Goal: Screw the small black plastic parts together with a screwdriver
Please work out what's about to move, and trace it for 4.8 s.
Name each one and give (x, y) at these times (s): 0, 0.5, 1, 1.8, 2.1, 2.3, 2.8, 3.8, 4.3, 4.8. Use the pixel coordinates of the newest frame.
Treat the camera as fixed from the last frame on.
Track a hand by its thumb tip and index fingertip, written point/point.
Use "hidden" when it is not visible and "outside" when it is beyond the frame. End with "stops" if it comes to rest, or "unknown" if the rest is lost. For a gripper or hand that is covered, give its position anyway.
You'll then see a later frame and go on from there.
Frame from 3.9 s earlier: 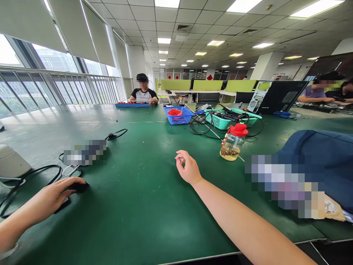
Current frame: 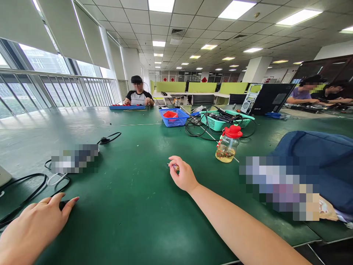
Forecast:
small screwdriver: (175, 168) (176, 173) (178, 168) (168, 189) (167, 186) (166, 188) (167, 186) (169, 184) (174, 172) (177, 167)
black plastic block part: hidden (149, 178) (158, 172) stops
right hand: (172, 167)/(168, 160) (169, 169)/(168, 170) (179, 158)/(174, 161) (158, 195)/(167, 192) (157, 190)/(166, 191) (157, 191)/(167, 193) (159, 188)/(167, 191) (161, 184)/(168, 189) (171, 168)/(171, 177) (178, 157)/(175, 170)

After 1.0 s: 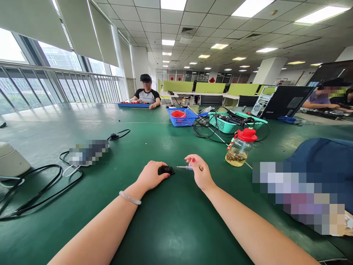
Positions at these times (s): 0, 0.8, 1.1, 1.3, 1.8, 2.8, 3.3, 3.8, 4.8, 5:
small screwdriver: (189, 168) (180, 188) (178, 186) (177, 187) (178, 186) (180, 184) (185, 172) (188, 167) (180, 186) (180, 186)
right hand: (192, 158)/(185, 161) (171, 194)/(178, 192) (169, 189)/(176, 190) (168, 190)/(177, 192) (170, 187)/(178, 191) (172, 183)/(179, 188) (183, 168)/(181, 177) (189, 157)/(186, 170) (173, 187)/(179, 191) (172, 188)/(179, 191)

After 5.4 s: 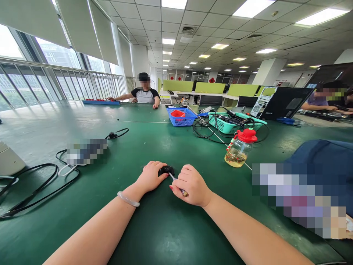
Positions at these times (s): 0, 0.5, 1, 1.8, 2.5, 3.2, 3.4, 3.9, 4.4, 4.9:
small screwdriver: (179, 185) (179, 185) (179, 182) (185, 177) (184, 176) (182, 174) (182, 175) (179, 177) (182, 175) (183, 171)
tiny black plastic insert: hidden hidden (169, 165) (163, 156) stops
left hand: (167, 173)/(168, 167) (166, 174)/(168, 167) (167, 174)/(167, 167) (167, 176)/(169, 167) (168, 175)/(170, 166) (170, 177)/(170, 166) stops
right hand: (173, 184)/(178, 190) (172, 184)/(177, 190) (173, 181)/(177, 187) (180, 171)/(181, 182) (178, 171)/(179, 182) (177, 175)/(175, 177) (178, 176)/(175, 178) (175, 177)/(171, 179) (178, 174)/(176, 177) (178, 170)/(177, 175)

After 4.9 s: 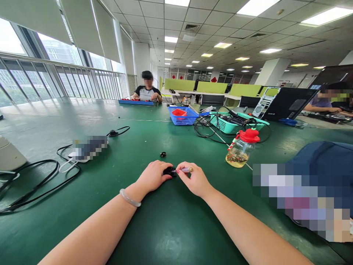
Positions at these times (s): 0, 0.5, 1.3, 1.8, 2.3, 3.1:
small screwdriver: (183, 170) (187, 166) (181, 160) (174, 160) (174, 163) (182, 163)
left hand: (172, 176)/(173, 167) (168, 167)/(172, 160) (168, 168)/(171, 162) (156, 164)/(158, 157) (163, 164)/(160, 155) (168, 170)/(169, 167)
right hand: (178, 169)/(177, 173) (184, 166)/(183, 168) (181, 164)/(177, 158) (174, 166)/(170, 158) (179, 162)/(175, 161) (190, 156)/(185, 159)

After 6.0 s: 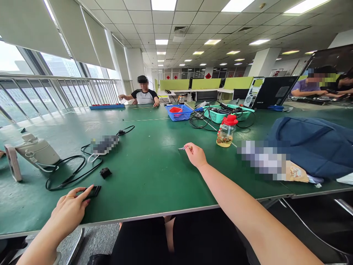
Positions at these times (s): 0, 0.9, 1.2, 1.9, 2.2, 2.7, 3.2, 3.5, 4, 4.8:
small screwdriver: (185, 149) (185, 148) (185, 148) (184, 148) (181, 151) (177, 154) (177, 155) (175, 160) (172, 165) (172, 169)
black plastic block part: (105, 173) (110, 168) (110, 168) (114, 171) (160, 161) (167, 158) stops
right hand: (186, 146)/(184, 149) (186, 147)/(184, 149) (186, 147)/(184, 149) (185, 147)/(184, 149) (180, 152)/(179, 152) (176, 158)/(175, 156) (178, 159)/(176, 158) (176, 163)/(173, 162) (172, 171)/(170, 169) (173, 174)/(171, 172)

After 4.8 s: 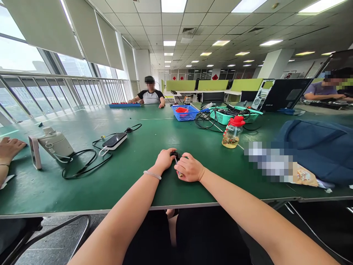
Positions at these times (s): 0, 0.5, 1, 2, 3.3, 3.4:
small screwdriver: (178, 166) (177, 166) (177, 167) (177, 166) (192, 145) (192, 145)
right hand: (178, 170)/(177, 169) (177, 172)/(177, 170) (177, 172)/(177, 170) (177, 169)/(176, 167) (191, 143)/(189, 147) (191, 143)/(189, 146)

